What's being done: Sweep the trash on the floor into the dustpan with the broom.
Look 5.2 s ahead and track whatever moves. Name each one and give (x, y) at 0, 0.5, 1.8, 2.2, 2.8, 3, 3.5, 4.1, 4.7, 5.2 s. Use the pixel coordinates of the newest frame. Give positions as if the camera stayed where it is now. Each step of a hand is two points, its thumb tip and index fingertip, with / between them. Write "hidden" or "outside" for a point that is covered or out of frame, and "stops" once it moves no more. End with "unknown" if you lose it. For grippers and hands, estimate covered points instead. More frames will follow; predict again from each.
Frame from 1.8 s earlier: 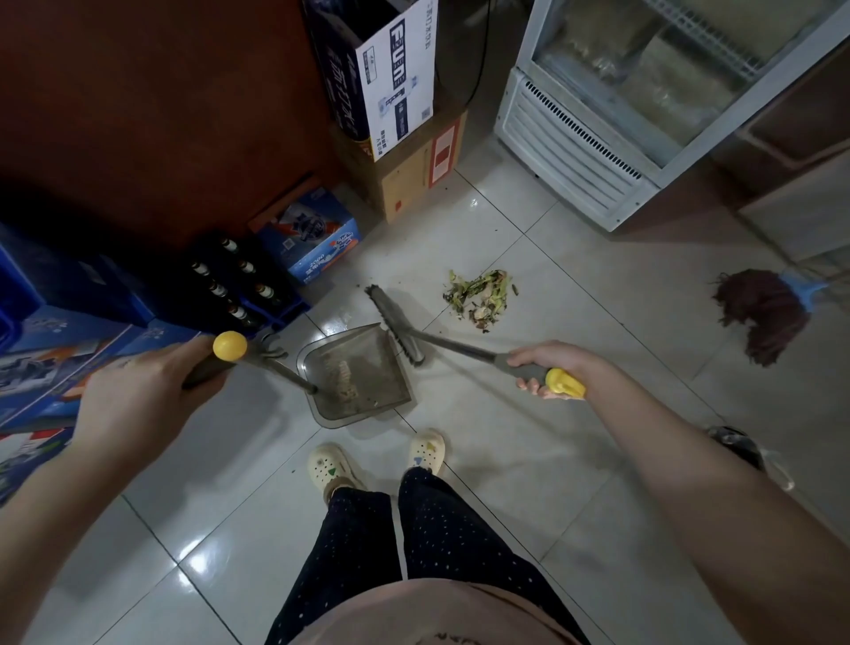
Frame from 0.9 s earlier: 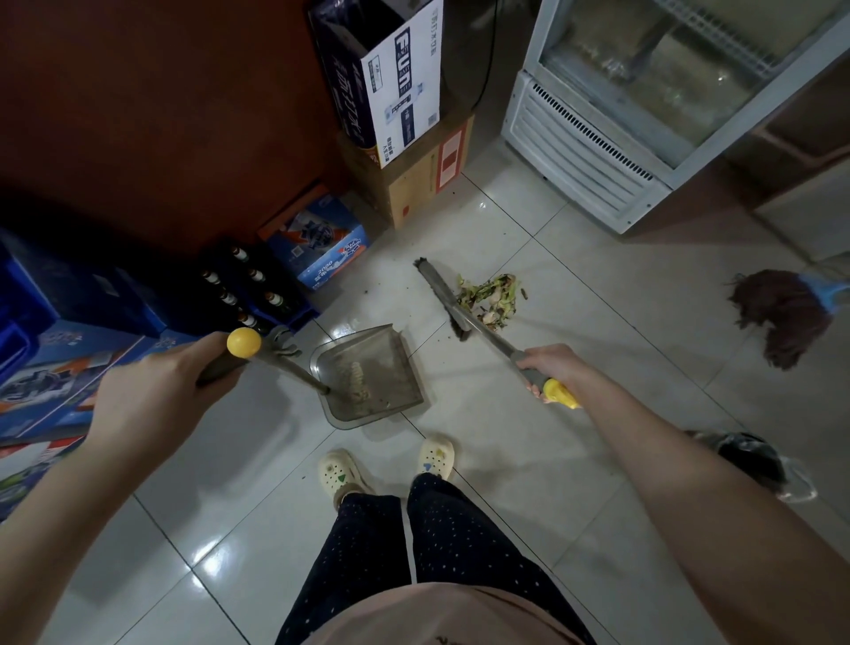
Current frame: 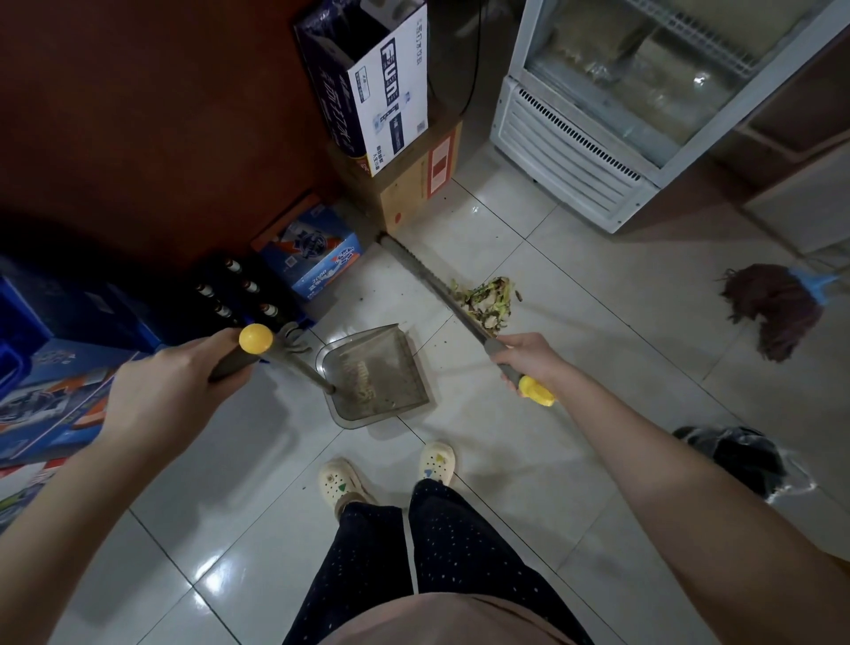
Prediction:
grey broom with yellow tip: (458, 309) (487, 288) (554, 296) (539, 316) (540, 301) (526, 305) (463, 335) (465, 338) (485, 353) (408, 373)
grey long-handled dustpan: (371, 378) (371, 360) (444, 324) (441, 333) (427, 303) (420, 301) (399, 314) (397, 321) (384, 328) (363, 339)
pile of vegetable scraps: (489, 301) (489, 301) (489, 301) (489, 301) (489, 301) (489, 301) (442, 311) (402, 321) (402, 321) (365, 339)
left hand: (242, 373)/(237, 360) (256, 371)/(255, 347) (336, 320)/(337, 305) (346, 306)/(345, 293) (348, 275)/(337, 265) (349, 268)/(336, 258) (347, 272)/(337, 258) (326, 291)/(314, 280) (306, 294)/(300, 279) (303, 290)/(298, 277)
right hand: (493, 363)/(496, 340) (533, 332)/(522, 323) (573, 350)/(568, 350) (558, 371)/(557, 365) (547, 353)/(552, 351) (530, 356)/(532, 355) (475, 386)/(475, 383) (493, 401)/(493, 385) (494, 408)/(492, 401) (419, 438)/(426, 433)

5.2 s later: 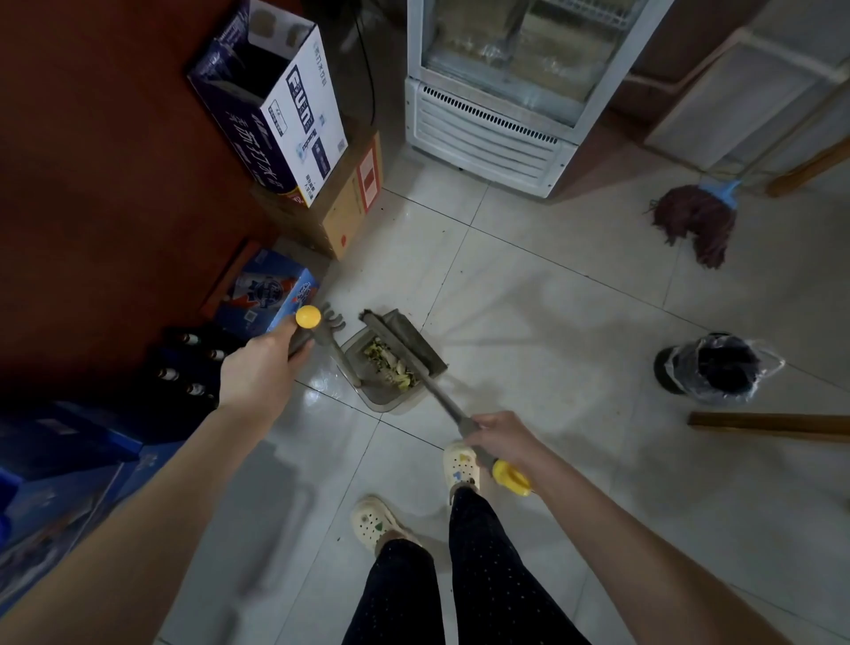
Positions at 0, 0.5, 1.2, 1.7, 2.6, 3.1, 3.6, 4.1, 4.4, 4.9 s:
grey broom with yellow tip: (432, 384) (483, 363) (414, 401) (456, 383) (404, 398) (439, 358) (394, 406) (471, 325) (493, 269) (473, 309)
grey long-handled dustpan: (381, 366) (377, 369) (358, 378) (344, 386) (327, 395) (328, 384) (323, 397) (364, 365) (409, 313) (420, 302)
pile of vegetable scraps: (389, 364) (382, 373) (361, 379) (342, 393) (324, 398) (322, 389) (323, 399) (363, 367) (414, 310) (426, 294)
left hand: (307, 337)/(295, 325) (290, 343)/(276, 333) (275, 353)/(261, 342) (245, 366)/(234, 358) (238, 375)/(225, 370) (241, 381)/(227, 371) (243, 381)/(232, 377) (275, 358)/(259, 352) (326, 317)/(306, 315) (345, 293)/(327, 291)
right hand: (466, 443)/(467, 436) (514, 419)/(514, 410) (445, 464)/(443, 451) (486, 442)/(491, 423) (450, 458)/(448, 435) (463, 405)/(465, 393) (440, 458)/(438, 441) (506, 374)/(509, 356) (520, 307)/(515, 303) (506, 349)/(498, 348)

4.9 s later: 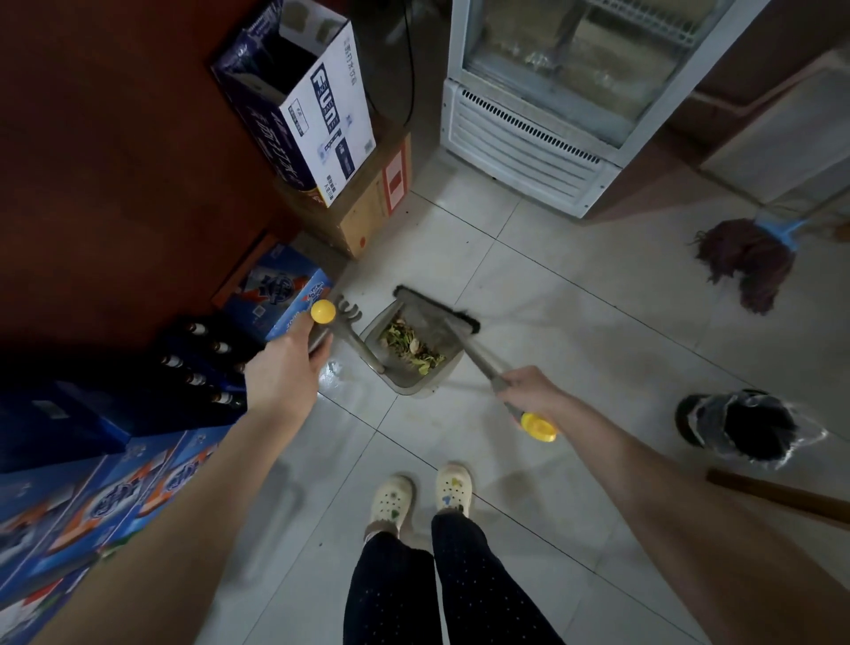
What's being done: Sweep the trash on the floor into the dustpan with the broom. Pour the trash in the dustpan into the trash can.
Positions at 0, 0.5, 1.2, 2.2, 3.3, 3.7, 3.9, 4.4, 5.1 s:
grey broom with yellow tip: (471, 351) (477, 430) outside outside outside outside outside outside outside
grey long-handled dustpan: (408, 347) (388, 391) (585, 501) outside outside outside outside outside outside
pile of vegetable scraps: (410, 346) (390, 393) (585, 509) outside outside outside outside outside outside
left hand: (325, 332)/(308, 324) (316, 352)/(302, 339) (537, 356)/(511, 335) outside outside outside outside outside outside
right hand: (501, 402)/(493, 398) (509, 530)/(518, 484) outside outside outside outside outside outside outside

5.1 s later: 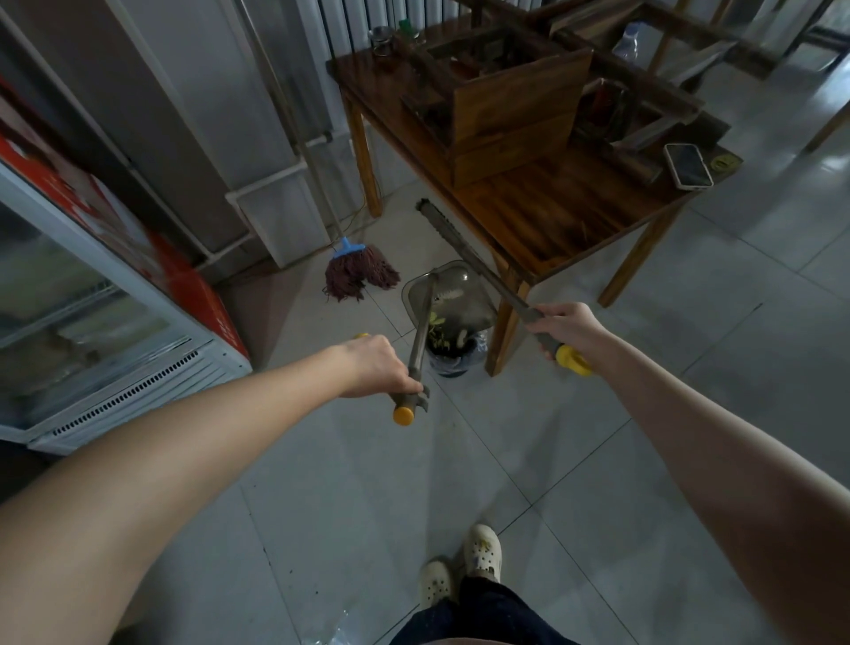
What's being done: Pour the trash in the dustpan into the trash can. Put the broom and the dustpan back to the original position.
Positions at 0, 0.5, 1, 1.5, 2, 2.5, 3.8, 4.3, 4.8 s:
grey broom with yellow tip: (491, 278) (497, 278) (494, 285) (476, 258) (422, 247) (352, 257) (264, 233) (261, 218) (266, 219)
grey long-handled dustpan: (445, 306) (450, 302) (436, 304) (401, 316) (386, 316) (355, 364) (262, 292) (247, 277) (256, 270)
left hand: (396, 367)/(432, 377) (406, 362)/(429, 373) (355, 314)/(402, 320) (344, 184)/(365, 147) (269, 196)/(256, 164) (199, 285)/(168, 267) (104, 195)/(90, 184) (107, 183)/(89, 175) (133, 178)/(117, 167)
right hand: (527, 328)/(530, 313) (530, 328)/(528, 318) (531, 332)/(526, 320) (513, 296)/(515, 278) (455, 280)/(454, 269) (396, 286)/(393, 273) (238, 217)/(252, 213) (228, 187)/(231, 184) (233, 176)/(230, 172)

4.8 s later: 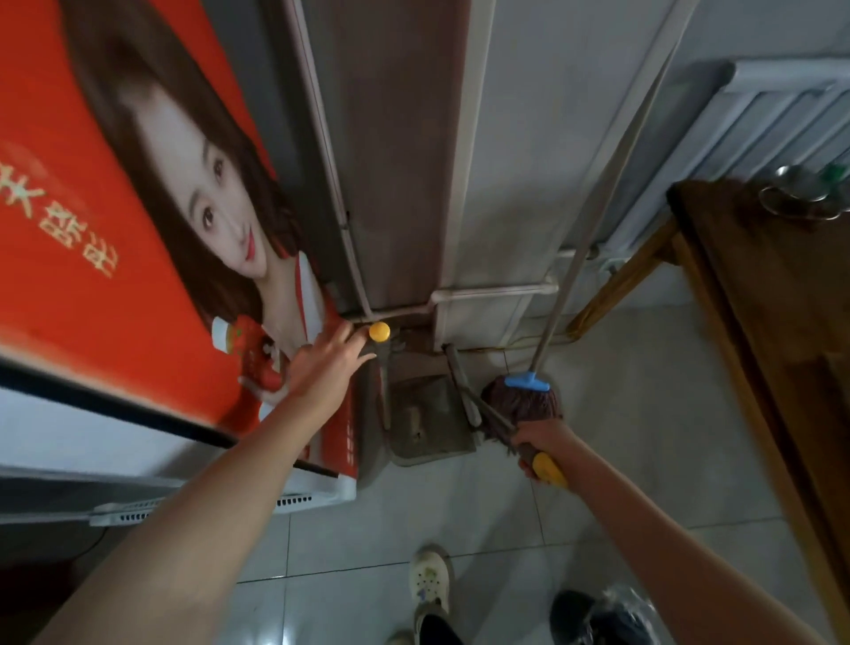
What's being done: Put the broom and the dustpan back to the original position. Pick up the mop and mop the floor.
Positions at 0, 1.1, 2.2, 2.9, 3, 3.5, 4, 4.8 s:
grey broom with yellow tip: (489, 410) (467, 381) (426, 363) stops
grey long-handled dustpan: (425, 418) (406, 377) (431, 405) stops
maroon string mop with blue grip: (523, 402) (523, 402) (523, 402) (523, 402) (523, 402) (523, 402) (523, 402) (627, 301)
left hand: (361, 363)/(348, 343) (327, 335)/(333, 308) (319, 403)/(316, 381) (355, 330)/(366, 306) (380, 300)/(395, 277) (507, 170)/(517, 142) (599, 106)/(609, 87) (636, 122)/(643, 102)
right hand: (517, 446)/(520, 446) (449, 353)/(452, 358) (412, 312)/(404, 320) (560, 350)/(564, 320) (577, 354)/(582, 320) (671, 293)/(672, 257) (664, 184)/(667, 163) (621, 179)/(626, 174)

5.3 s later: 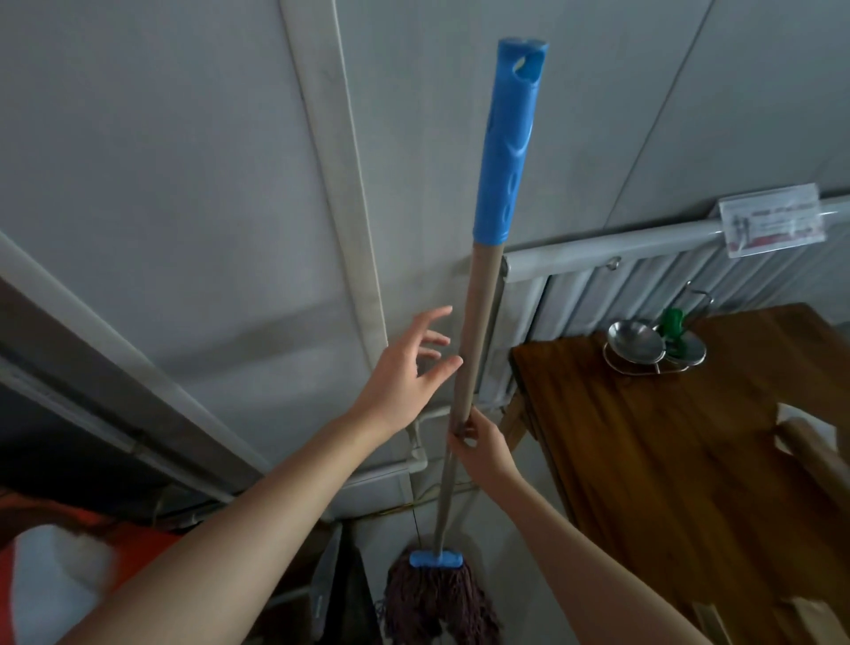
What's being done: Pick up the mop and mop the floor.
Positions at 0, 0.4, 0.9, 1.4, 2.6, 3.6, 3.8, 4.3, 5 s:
maroon string mop with blue grip: (438, 594) (452, 588) outside outside hidden hidden hidden hidden hidden
left hand: (460, 357)/(454, 308) (487, 366)/(488, 329) (466, 333)/(464, 278) unknown
right hand: (449, 435)/(447, 425) (455, 450)/(451, 436) (437, 456)/(441, 455) outside unknown

